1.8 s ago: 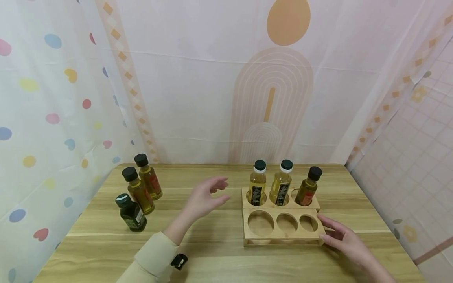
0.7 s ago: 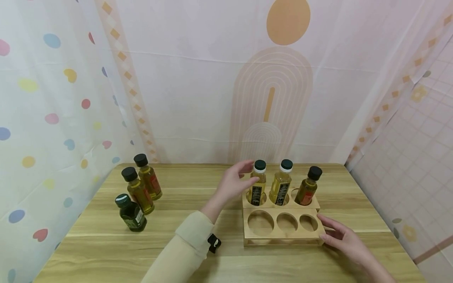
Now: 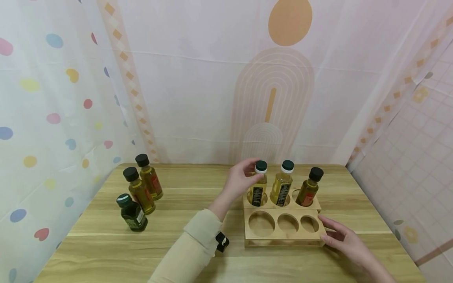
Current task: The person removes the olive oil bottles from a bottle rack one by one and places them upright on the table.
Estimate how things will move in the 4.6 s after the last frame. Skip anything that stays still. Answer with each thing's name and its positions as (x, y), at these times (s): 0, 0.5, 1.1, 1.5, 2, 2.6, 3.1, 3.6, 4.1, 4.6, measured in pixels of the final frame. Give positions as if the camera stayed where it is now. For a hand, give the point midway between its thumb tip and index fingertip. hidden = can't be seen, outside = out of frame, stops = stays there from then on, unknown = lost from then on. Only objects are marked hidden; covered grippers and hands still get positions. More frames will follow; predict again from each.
pale olive oil bottle with black label: (258, 185) (258, 180) (241, 174) (218, 175) (193, 179) (174, 177) (170, 178) stops
left hand: (251, 168) (250, 159) (232, 153) (208, 156) (181, 157) (161, 156) (156, 158) stops

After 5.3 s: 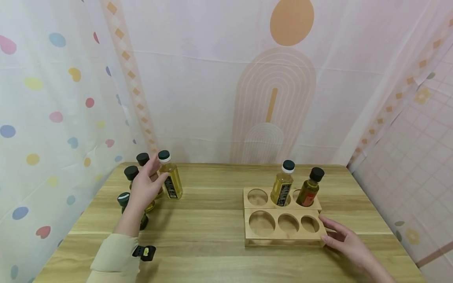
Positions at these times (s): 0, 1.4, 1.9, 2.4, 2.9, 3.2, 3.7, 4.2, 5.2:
left hand: (154, 162) (212, 190) (239, 195) (257, 189) (271, 176) (275, 170) (278, 165) (279, 166) (273, 157)

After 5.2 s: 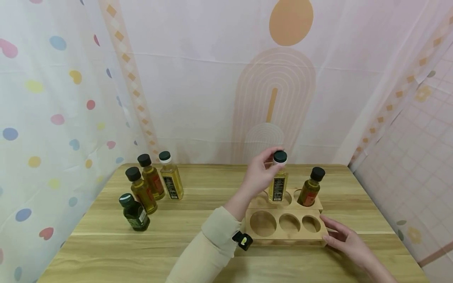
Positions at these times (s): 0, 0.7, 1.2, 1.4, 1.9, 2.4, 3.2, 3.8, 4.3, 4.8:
pale olive oil bottle with black label: (279, 178) (258, 183) (236, 184) (227, 185) (207, 188) (188, 190) (168, 192) (165, 192) stops
left hand: (273, 157) (251, 163) (228, 163) (220, 164) (198, 167) (178, 169) (157, 171) (154, 170) stops

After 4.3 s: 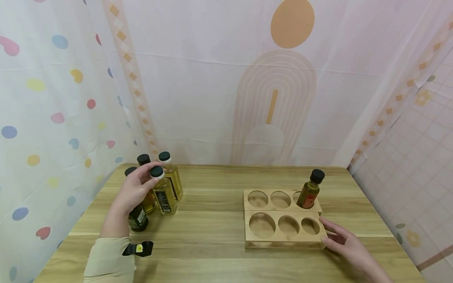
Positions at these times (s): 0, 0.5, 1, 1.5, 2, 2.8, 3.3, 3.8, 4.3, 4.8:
left hand: (152, 171) (151, 171) (151, 171) (148, 172) (145, 181) (182, 192) (216, 197) (249, 199) (275, 198) (291, 190)

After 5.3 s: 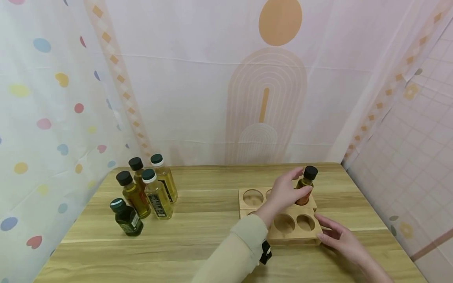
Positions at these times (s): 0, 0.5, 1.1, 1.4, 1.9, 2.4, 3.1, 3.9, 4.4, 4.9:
dark olive oil bottle with red label: (305, 186) (305, 187) (303, 187) (301, 186) (297, 181) (280, 183) (248, 185) (219, 193) (197, 198) (176, 208)
left hand: (297, 177) (298, 173) (299, 174) (296, 170) (292, 163) (275, 163) (240, 165) (209, 173) (186, 180) (161, 188)

